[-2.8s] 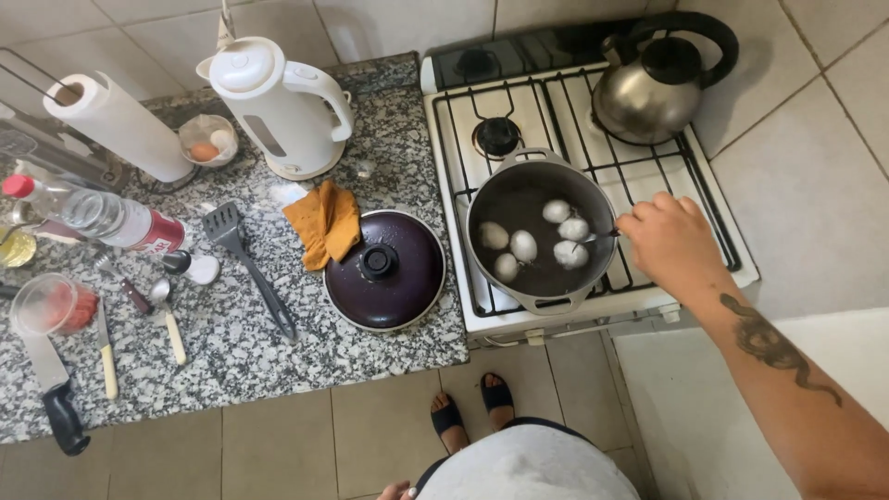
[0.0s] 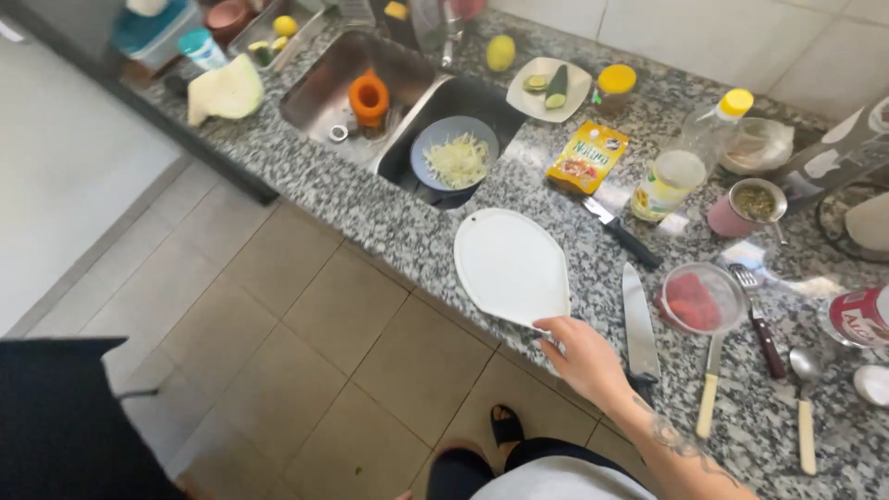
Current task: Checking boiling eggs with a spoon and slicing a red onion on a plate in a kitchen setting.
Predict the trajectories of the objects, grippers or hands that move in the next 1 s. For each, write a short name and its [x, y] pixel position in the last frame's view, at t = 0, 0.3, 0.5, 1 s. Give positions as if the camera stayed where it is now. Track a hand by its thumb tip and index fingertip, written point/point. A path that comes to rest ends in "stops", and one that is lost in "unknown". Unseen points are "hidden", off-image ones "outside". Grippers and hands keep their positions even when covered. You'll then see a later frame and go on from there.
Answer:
white cutting board: [513, 267] [507, 248] [511, 244] [547, 255]
right hand: [538, 342]/[534, 326] [513, 272]/[522, 256] [524, 275]/[526, 278] [588, 376]/[592, 374]

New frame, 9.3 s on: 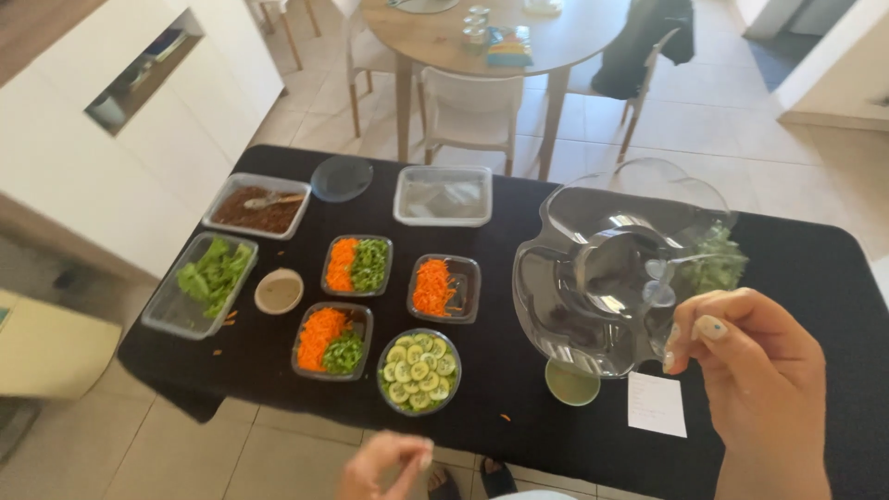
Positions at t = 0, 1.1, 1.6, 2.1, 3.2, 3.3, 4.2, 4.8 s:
clear plastic lid: [621, 269] [119, 300] outside outside [422, 359] [416, 358] [422, 354] [424, 353]
right hand: [704, 322]/[694, 332] [276, 295]/[278, 294] outside outside [465, 362]/[464, 366] [460, 367]/[463, 371] [440, 366]/[420, 341] [437, 360]/[420, 338]

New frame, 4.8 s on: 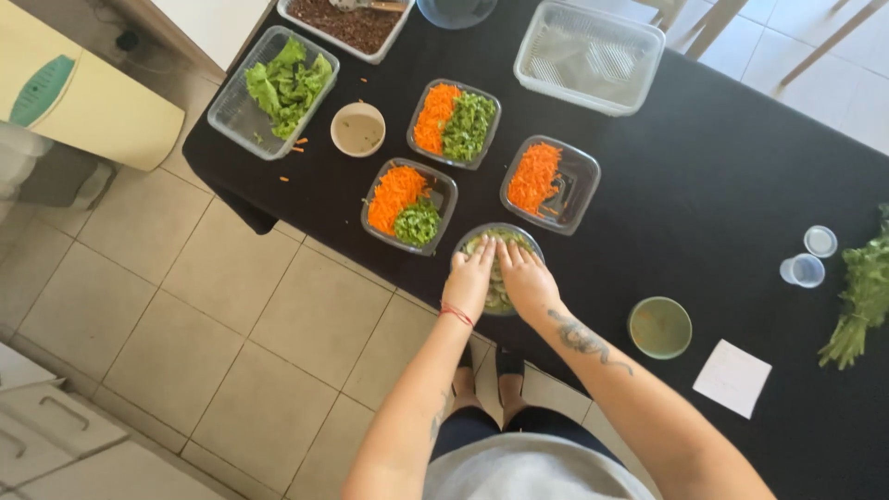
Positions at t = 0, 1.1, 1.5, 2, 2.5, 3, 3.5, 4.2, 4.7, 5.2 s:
left hand: [477, 274]/[490, 241] outside outside outside outside outside outside outside outside outside
right hand: [512, 273]/[500, 243] [284, 395]/[257, 386] outside outside outside outside outside outside outside outside

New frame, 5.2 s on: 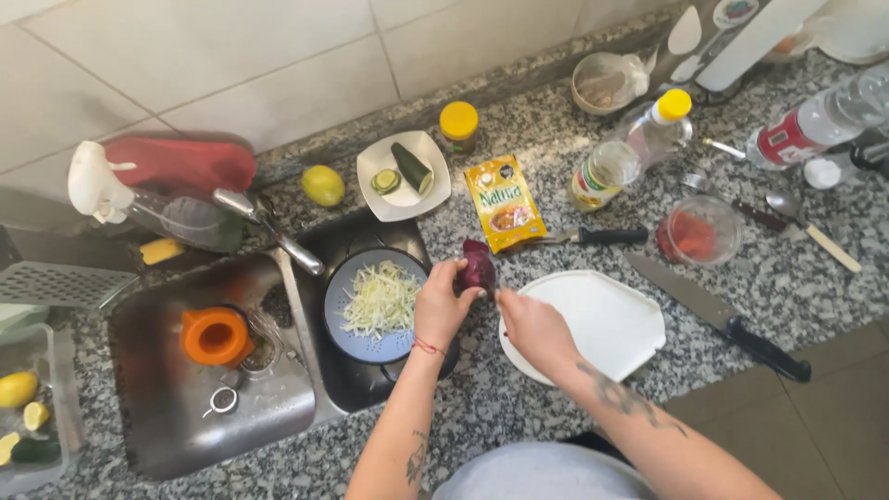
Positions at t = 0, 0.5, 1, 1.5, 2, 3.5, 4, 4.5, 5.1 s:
red onion: [476, 269] [476, 267] [479, 272] [480, 271] [469, 247] [439, 358] [243, 432] outside outside
red onion piece: hidden hidden hidden hidden [497, 280] [528, 137] stops
small cream-handled knife: [496, 293] [497, 298] [549, 324] [605, 310] [605, 310] [539, 313] [278, 410] [191, 497] outside
left hand: [482, 293]/[465, 266] [483, 290]/[463, 265] [484, 289]/[467, 263] [487, 296]/[477, 253] [483, 257]/[474, 233] [426, 355]/[435, 332] [213, 451]/[220, 419] outside outside
right hand: [504, 308]/[502, 305] [506, 323]/[503, 311] [558, 352]/[556, 330] [511, 308]/[505, 267] [512, 280]/[503, 259] [558, 327]/[543, 329] [241, 476]/[288, 432] outside outside

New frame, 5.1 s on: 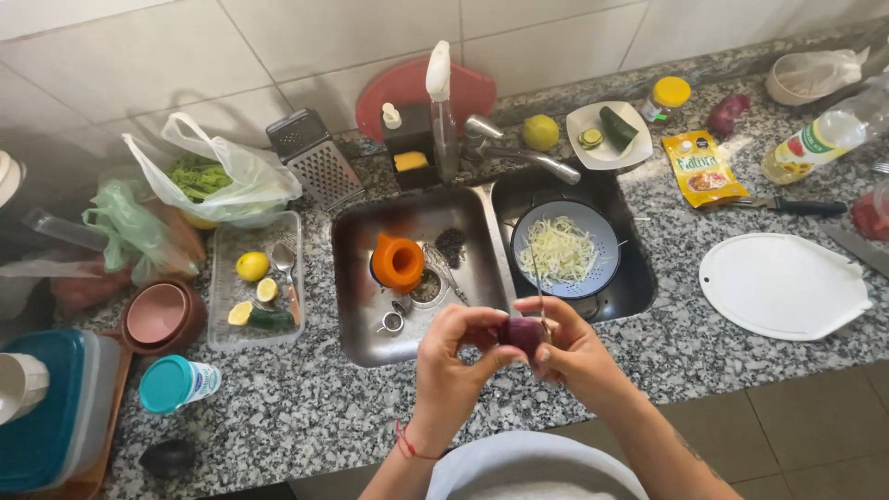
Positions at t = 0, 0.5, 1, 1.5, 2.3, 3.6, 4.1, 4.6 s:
red onion: [522, 335] [527, 321] [509, 308] [501, 286] [483, 291] [489, 275] stops
small cream-handled knife: [542, 312] [556, 313] [542, 309] [532, 274] [519, 295] [523, 315] [519, 298] [518, 275]
left hand: [524, 353]/[502, 319] [497, 318]/[494, 314] [470, 317]/[482, 314] [465, 285]/[472, 289] [497, 300]/[472, 277] [481, 301]/[483, 291] [480, 295]/[479, 283] [444, 279]/[447, 274]
right hand: [532, 352]/[519, 312] [532, 345]/[524, 304] [515, 330]/[509, 297] [499, 307]/[500, 279] [483, 309]/[493, 284] [502, 270]/[489, 284] [499, 275]/[499, 268] [503, 283]/[496, 265]

